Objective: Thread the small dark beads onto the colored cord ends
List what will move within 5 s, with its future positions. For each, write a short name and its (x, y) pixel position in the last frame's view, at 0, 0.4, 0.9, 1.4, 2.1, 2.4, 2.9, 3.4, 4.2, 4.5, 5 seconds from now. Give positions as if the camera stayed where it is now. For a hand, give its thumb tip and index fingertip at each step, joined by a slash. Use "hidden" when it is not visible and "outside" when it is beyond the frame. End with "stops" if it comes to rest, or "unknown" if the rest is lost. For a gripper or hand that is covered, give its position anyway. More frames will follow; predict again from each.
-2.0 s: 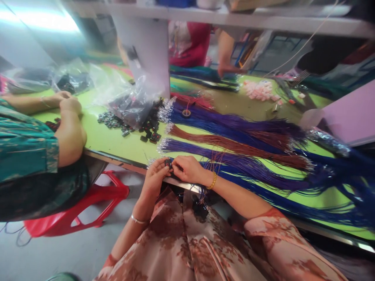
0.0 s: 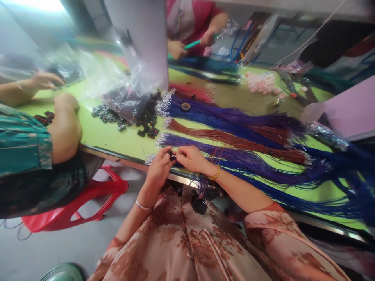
thin purple cord: (176, 154) (176, 155) (176, 157) (188, 154) hidden hidden hidden hidden hidden hidden hidden
thin brown cord: hidden hidden hidden hidden (169, 123) (175, 146) (176, 151) (177, 152) hidden hidden hidden
left hand: (171, 154)/(171, 148) (171, 155)/(170, 149) (173, 156)/(170, 152) (173, 149)/(171, 146) (173, 151)/(171, 148) (172, 151)/(171, 148) (172, 151)/(171, 147) (174, 153)/(172, 148) (200, 181)/(207, 175) (220, 213)/(227, 202) (141, 138)/(143, 135)
right hand: (177, 156)/(182, 161) (177, 157)/(183, 161) (176, 158)/(177, 162) (183, 132)/(184, 134) (171, 126)/(171, 128) (175, 146)/(175, 147) (178, 152)/(181, 156) (178, 151)/(182, 156) (181, 147)/(181, 152) (176, 154)/(176, 155) (178, 155)/(176, 154)

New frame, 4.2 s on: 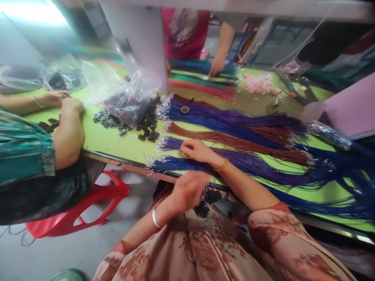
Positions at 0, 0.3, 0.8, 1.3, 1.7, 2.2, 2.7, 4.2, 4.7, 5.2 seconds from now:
small black connector bead: hidden hidden (141, 140) (139, 146) (163, 158) (168, 159) (170, 161) (171, 163) (172, 159) (174, 160)
thin blue cord: hidden hidden hidden (171, 155) (171, 158) (172, 160) (173, 162) (184, 166) hidden hidden
left hand: (200, 185)/(207, 178) (221, 217)/(228, 205) (141, 142)/(143, 139) (138, 148)/(134, 146) (162, 156)/(162, 153) (167, 157)/(168, 153) (169, 159)/(168, 157) (173, 163)/(170, 159) (172, 159)/(172, 155) (173, 158)/(172, 154)
right hand: (181, 151)/(181, 155) (176, 157)/(176, 159) (178, 158)/(176, 158) (173, 157)/(173, 158) (175, 160)/(175, 161) (176, 163)/(175, 163) (173, 165)/(174, 166) (174, 144)/(173, 145) (176, 154)/(176, 156) (181, 161)/(184, 164)

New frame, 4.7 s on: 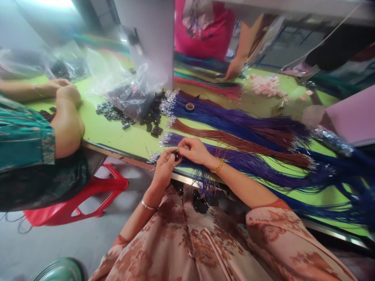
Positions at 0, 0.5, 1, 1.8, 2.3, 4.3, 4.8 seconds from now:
thin purple cord: (178, 149) (183, 154) (181, 157) (192, 156) (192, 156) hidden hidden
thin brown cord: hidden hidden hidden hidden (181, 124) (165, 118) (193, 103)
left hand: (176, 154)/(175, 151) (177, 153)/(176, 149) (180, 154)/(177, 151) (179, 148)/(176, 147) (179, 149)/(176, 147) (185, 148)/(181, 147) (184, 149)/(181, 148)
right hand: (180, 150)/(180, 152) (184, 157)/(187, 160) (181, 157)/(183, 160) (178, 129)/(178, 131) (181, 127)/(181, 130) (165, 119)/(168, 124) (192, 104)/(195, 106)

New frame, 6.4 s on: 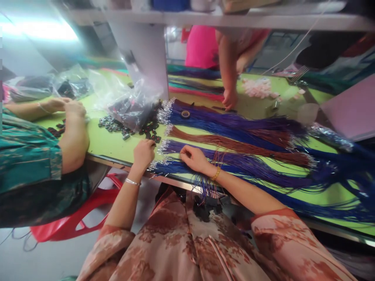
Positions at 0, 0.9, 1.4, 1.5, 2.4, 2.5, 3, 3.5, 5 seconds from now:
small black connector bead: (154, 143) (173, 160) (173, 162) (174, 163) (172, 165) (173, 164) (173, 162) (176, 162) (174, 155)
thin blue cord: (181, 154) (178, 160) (177, 164) (177, 165) (187, 170) (187, 169) hidden hidden hidden
thin purple cord: hidden hidden hidden hidden hidden hidden (169, 147) (181, 160) (189, 159)
left hand: (153, 146)/(156, 145) (172, 160)/(172, 154) (174, 165)/(171, 157) (175, 166)/(172, 158) (175, 168)/(171, 163) (175, 168)/(171, 163) (175, 164)/(171, 156) (177, 161)/(174, 154) (175, 154)/(173, 151)
right hand: (182, 155)/(181, 157) (181, 162)/(183, 165) (179, 166)/(182, 169) (178, 166)/(181, 170) (178, 153)/(175, 150) (178, 152)/(176, 148) (170, 150)/(170, 151) (184, 164)/(186, 165) (182, 135)/(182, 136)

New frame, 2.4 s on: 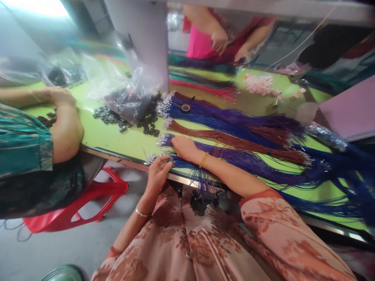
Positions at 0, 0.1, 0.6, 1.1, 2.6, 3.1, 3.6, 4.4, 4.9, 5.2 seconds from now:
small black connector bead: (171, 159) (171, 159) (172, 157) (175, 157) (173, 150) (174, 150) (174, 150) (176, 152) (177, 152) hidden
thin purple cord: hidden hidden (168, 141) (180, 155) (188, 154) (188, 154) hidden hidden hidden hidden
thin brown cord: hidden hidden hidden hidden hidden (168, 122) (180, 148) (180, 151) (181, 152) hidden
left hand: (173, 163)/(170, 158) (174, 163)/(170, 158) (174, 159)/(170, 151) (176, 156)/(173, 149) (174, 149)/(172, 145) (174, 150)/(172, 146) (174, 149)/(172, 145) (177, 153)/(173, 147) (179, 153)/(175, 148) (213, 191)/(223, 187)
right hand: (176, 148)/(174, 145) (177, 147)/(174, 143) (169, 145)/(168, 146) (183, 159)/(185, 160) (181, 130)/(181, 130) (171, 125)/(170, 126) (181, 149)/(182, 152) (180, 152)/(181, 154) (181, 152)/(181, 154) (183, 147)/(181, 151)

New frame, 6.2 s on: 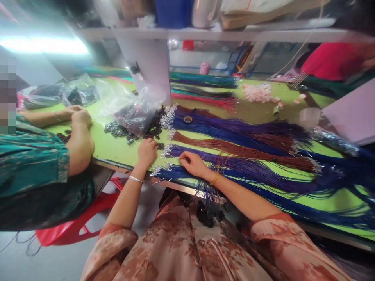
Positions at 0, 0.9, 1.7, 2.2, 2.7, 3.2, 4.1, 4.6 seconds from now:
small black connector bead: (159, 146) (171, 157) (178, 161) (175, 165) (177, 161) (178, 162) (179, 163) (181, 165)
thin blue cord: (179, 159) (178, 161) (181, 163) (178, 167) (191, 167) (191, 168) hidden hidden
thin purple cord: hidden hidden hidden hidden hidden (171, 146) (184, 162) (184, 165)
left hand: (158, 146)/(159, 147) (172, 157)/(171, 150) (179, 164)/(176, 158) (179, 166)/(174, 163) (179, 161)/(177, 156) (179, 162)/(178, 158) (179, 162)/(178, 159) (183, 164)/(179, 161)
right hand: (181, 161)/(180, 162) (180, 164)/(181, 165) (180, 167)/(182, 169) (178, 170)/(179, 171) (188, 151)/(187, 152) (173, 146)/(174, 148) (184, 165)/(186, 167) (184, 167)/(186, 169)

